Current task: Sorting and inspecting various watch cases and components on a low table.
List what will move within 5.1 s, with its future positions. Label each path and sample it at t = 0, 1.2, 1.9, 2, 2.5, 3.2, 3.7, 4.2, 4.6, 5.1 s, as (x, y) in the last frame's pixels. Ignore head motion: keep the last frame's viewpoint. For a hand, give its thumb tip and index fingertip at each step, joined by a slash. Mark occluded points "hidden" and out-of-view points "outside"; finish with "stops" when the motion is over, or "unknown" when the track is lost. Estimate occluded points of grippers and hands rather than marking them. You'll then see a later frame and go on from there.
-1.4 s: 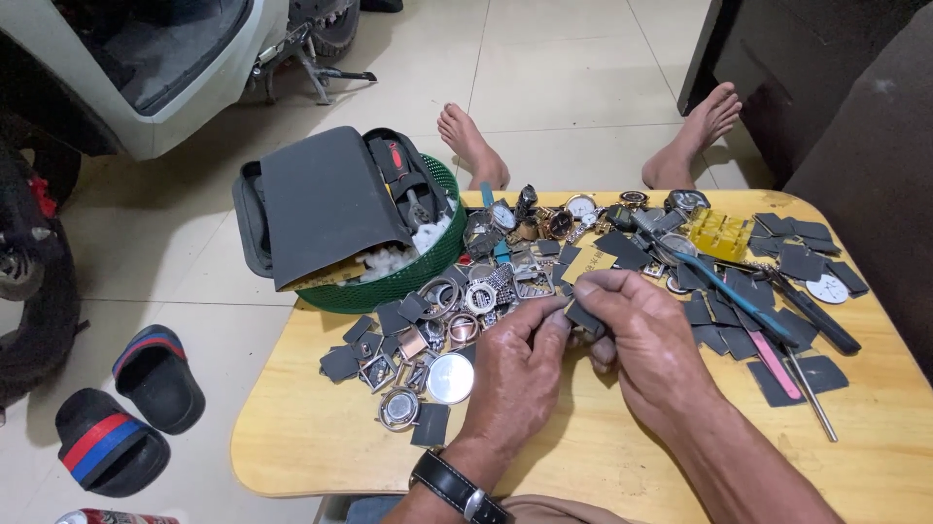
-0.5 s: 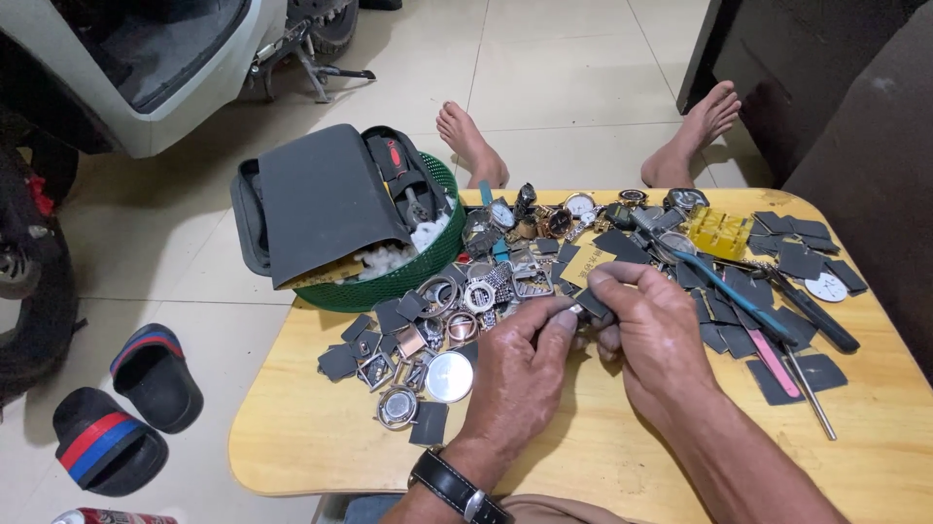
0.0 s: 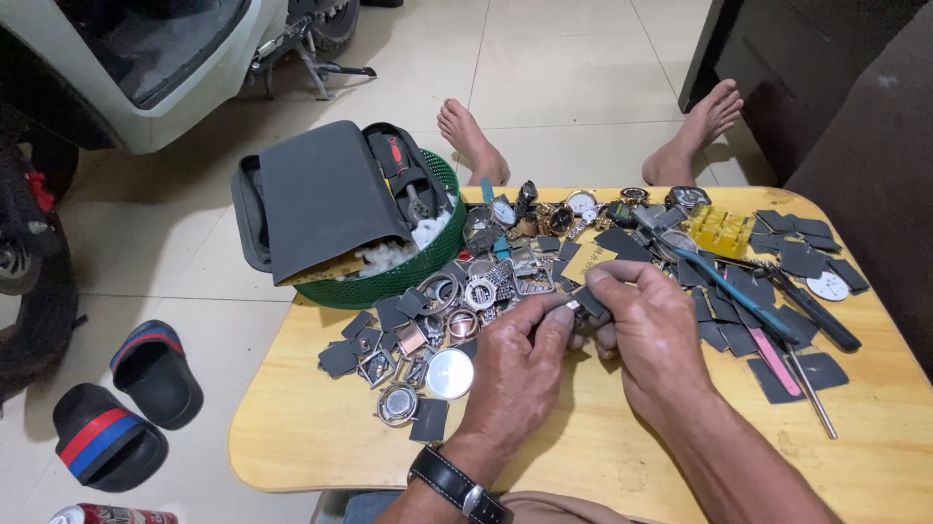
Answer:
small dark gray sandpaper piece: (592, 303) (577, 292) (577, 295) (578, 299) (576, 290) (574, 293) (581, 295) (580, 294) (575, 295) (579, 302)
right hand: (593, 277)/(595, 269) (586, 275)/(571, 284) (585, 276)/(580, 280) (585, 281)/(580, 286) (582, 280)/(591, 278) (577, 282)/(575, 270) (587, 278)/(585, 279) (591, 275)/(598, 278) (587, 283)/(592, 283) (589, 286)/(597, 290)

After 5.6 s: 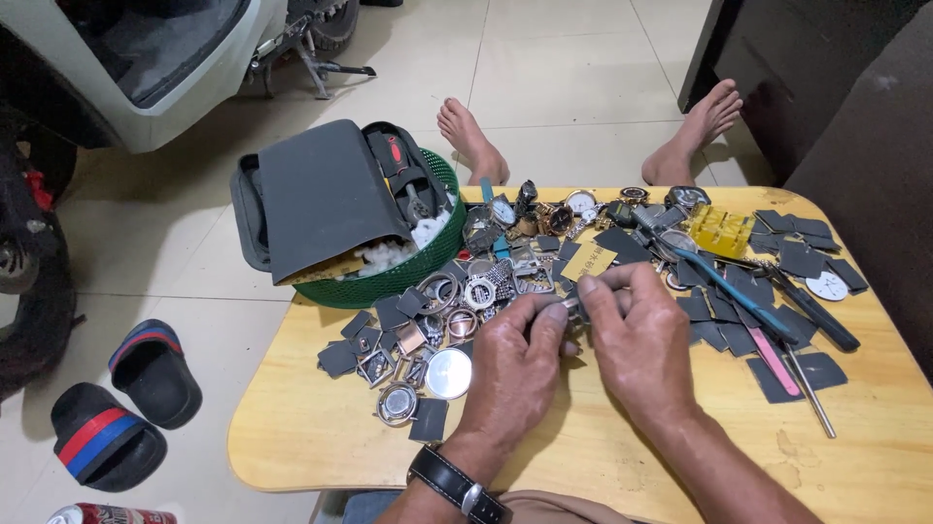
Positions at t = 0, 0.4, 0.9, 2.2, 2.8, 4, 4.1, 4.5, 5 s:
small dark gray sandpaper piece: (577, 301) (579, 296) (577, 299) (599, 291) (587, 292) (591, 285) (594, 282) (600, 288) (592, 285)
right hand: (589, 286)/(593, 290) (594, 282)/(600, 286) (590, 283)/(601, 296) (600, 277)/(605, 266) (595, 282)/(613, 264) (589, 285)/(604, 264) (591, 281)/(606, 260) (585, 291)/(602, 268) (594, 283)/(612, 260)

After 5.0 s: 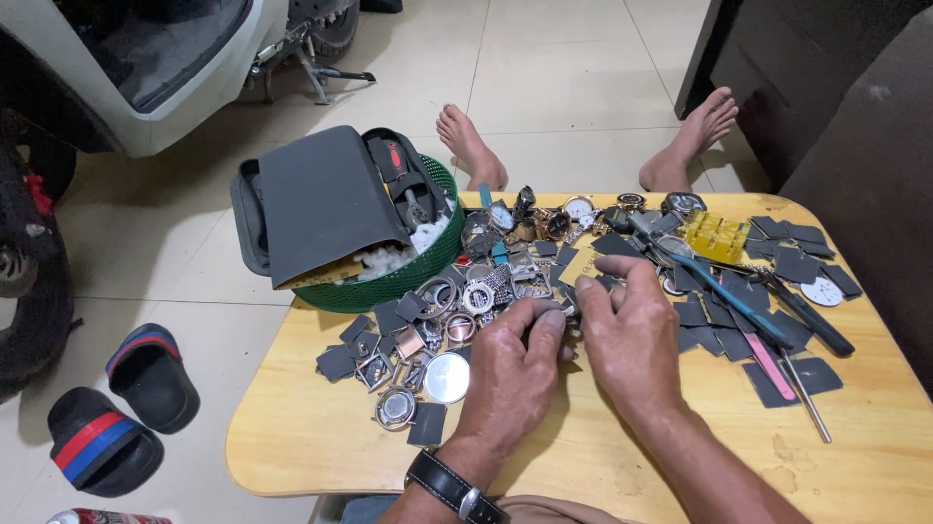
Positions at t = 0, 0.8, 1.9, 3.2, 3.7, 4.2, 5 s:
left hand: (562, 323)/(574, 324) (560, 325)/(572, 322) (563, 326)/(576, 328) (558, 319)/(571, 330) (561, 321)/(568, 341) (564, 323)/(569, 344) (568, 326)/(571, 352)
right hand: (589, 286)/(607, 264) (588, 286)/(606, 265) (583, 295)/(602, 270) (578, 293)/(583, 272) (576, 295)/(587, 269) (573, 307)/(579, 286) (576, 300)/(581, 285)

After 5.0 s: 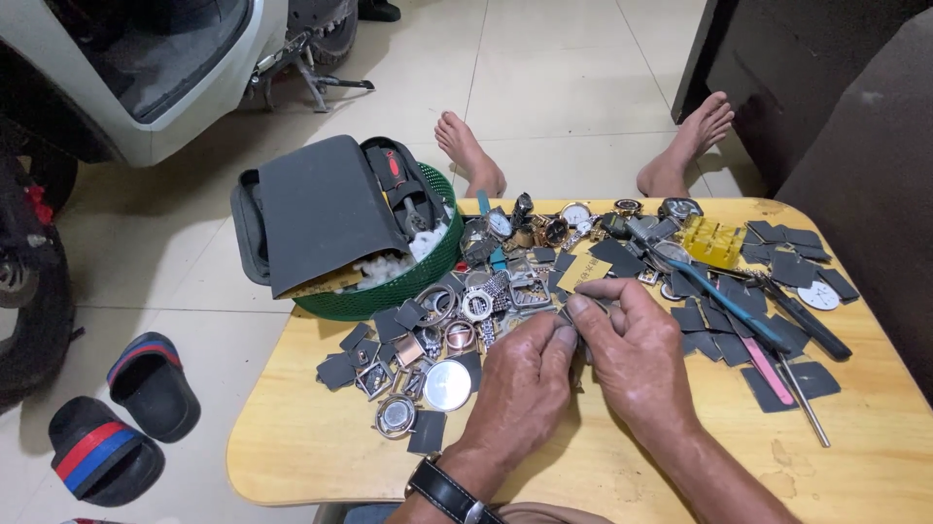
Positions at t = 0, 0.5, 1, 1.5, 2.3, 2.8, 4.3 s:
small dark gray sandpaper piece: (590, 303) (590, 302) (590, 306) (613, 288) (582, 305) stops
left hand: (568, 335)/(571, 362) (570, 339)/(573, 362) (567, 339)/(570, 363) (572, 334)/(579, 354) (559, 330)/(570, 334) stops
right hand: (576, 310)/(580, 294) (580, 305)/(585, 290) (580, 311)/(586, 292) (597, 295)/(609, 275) (571, 322)/(578, 299) (575, 313)/(587, 285) (579, 321)/(584, 300)

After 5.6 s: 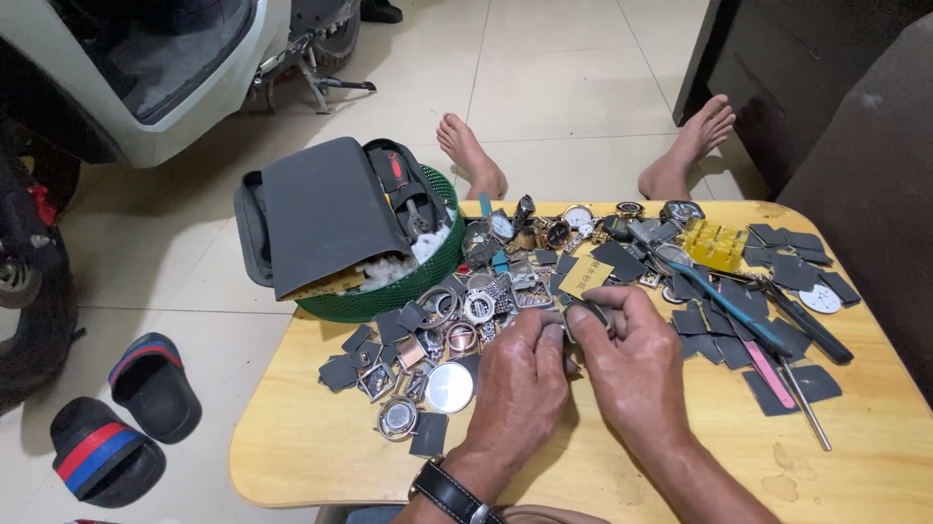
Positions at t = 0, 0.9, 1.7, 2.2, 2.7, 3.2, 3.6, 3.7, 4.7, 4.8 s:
small dark gray sandpaper piece: (588, 307) (587, 311) (599, 289) (590, 305) (594, 296) (585, 308) stops
right hand: (578, 322)/(587, 298) (575, 324)/(583, 302) (585, 296)/(597, 276) (574, 316)/(585, 294) (581, 305)/(587, 289) (576, 317)/(586, 303) (576, 326)/(586, 304) (578, 322)/(588, 304) (579, 333)/(588, 313) (578, 326)/(586, 308)

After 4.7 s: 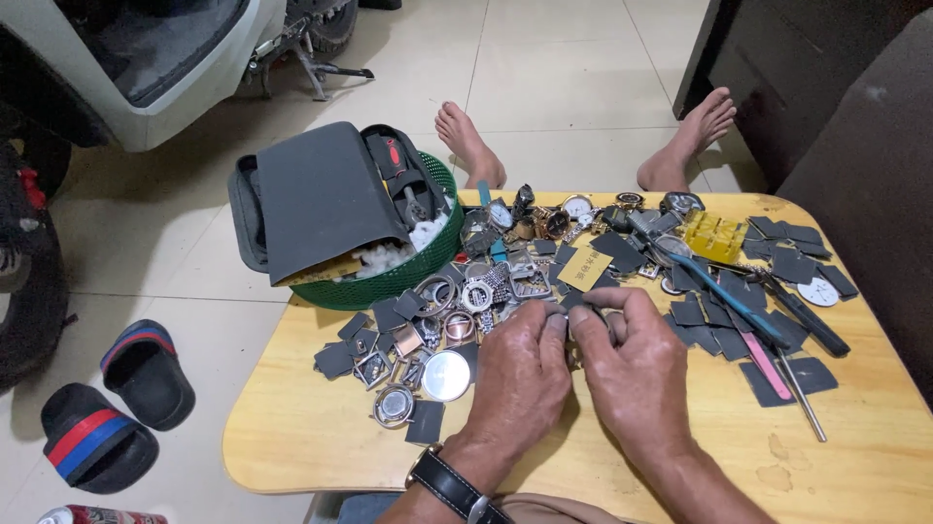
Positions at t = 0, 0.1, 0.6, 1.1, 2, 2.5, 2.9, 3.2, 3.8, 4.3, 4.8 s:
small dark gray sandpaper piece: (582, 303) (583, 300) (579, 299) (601, 293) (605, 292) (598, 292) (601, 300) (599, 294) (595, 293) (593, 292) (596, 284)
right hand: (581, 321)/(590, 301) (579, 313)/(588, 295) (584, 309)/(588, 288) (587, 298)/(600, 272) (590, 301)/(591, 281) (577, 296)/(583, 283) (580, 306)/(586, 279) (576, 300)/(577, 290) (576, 299)/(576, 293) (574, 299)/(573, 294) (574, 288)/(577, 283)

